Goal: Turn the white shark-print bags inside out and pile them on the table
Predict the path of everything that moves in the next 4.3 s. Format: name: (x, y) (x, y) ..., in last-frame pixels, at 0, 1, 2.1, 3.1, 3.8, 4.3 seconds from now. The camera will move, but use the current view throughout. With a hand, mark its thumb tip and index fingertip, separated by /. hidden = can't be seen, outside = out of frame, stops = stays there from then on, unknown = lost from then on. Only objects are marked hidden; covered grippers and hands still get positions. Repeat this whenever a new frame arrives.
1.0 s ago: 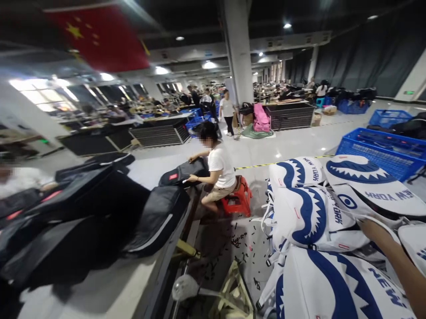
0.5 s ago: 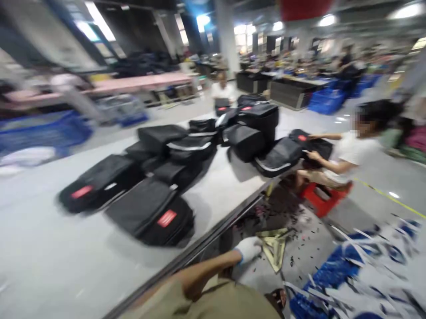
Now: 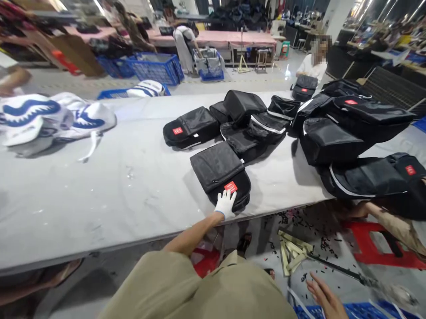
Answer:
white shark-print backpack with black lining: (221, 175) (285, 208) (281, 189) (278, 198) (367, 308) outside
left hand: (235, 209)/(235, 190) (275, 192)/(276, 183) (276, 174)/(274, 168) (259, 185)/(261, 175) (330, 224)/(329, 213) (362, 273)/(399, 272)

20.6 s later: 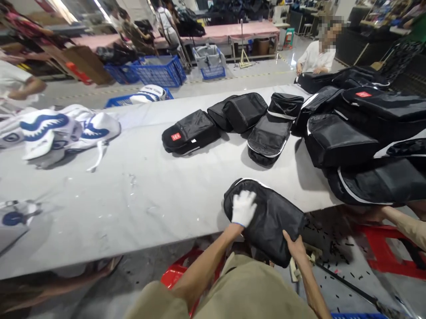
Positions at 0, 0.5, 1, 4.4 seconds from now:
white shark-print backpack with black lining: (266, 220) (274, 216) (298, 207) (325, 277)
left hand: (255, 206)/(255, 198) (252, 188)/(247, 190) (295, 209)/(295, 207) (292, 275)/(295, 280)
right hand: (286, 230)/(291, 230) (289, 236)/(289, 239) (324, 202)/(328, 185) outside/(385, 313)

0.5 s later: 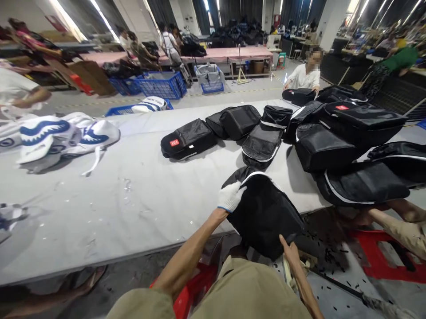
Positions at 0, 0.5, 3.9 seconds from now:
white shark-print backpack with black lining: (265, 214) (283, 199) (311, 268)
left hand: (244, 187)/(240, 189) (281, 202)/(282, 201) (282, 271)/(285, 276)
right hand: (280, 234)/(281, 239) (302, 192)/(308, 179) (364, 304)/(360, 292)

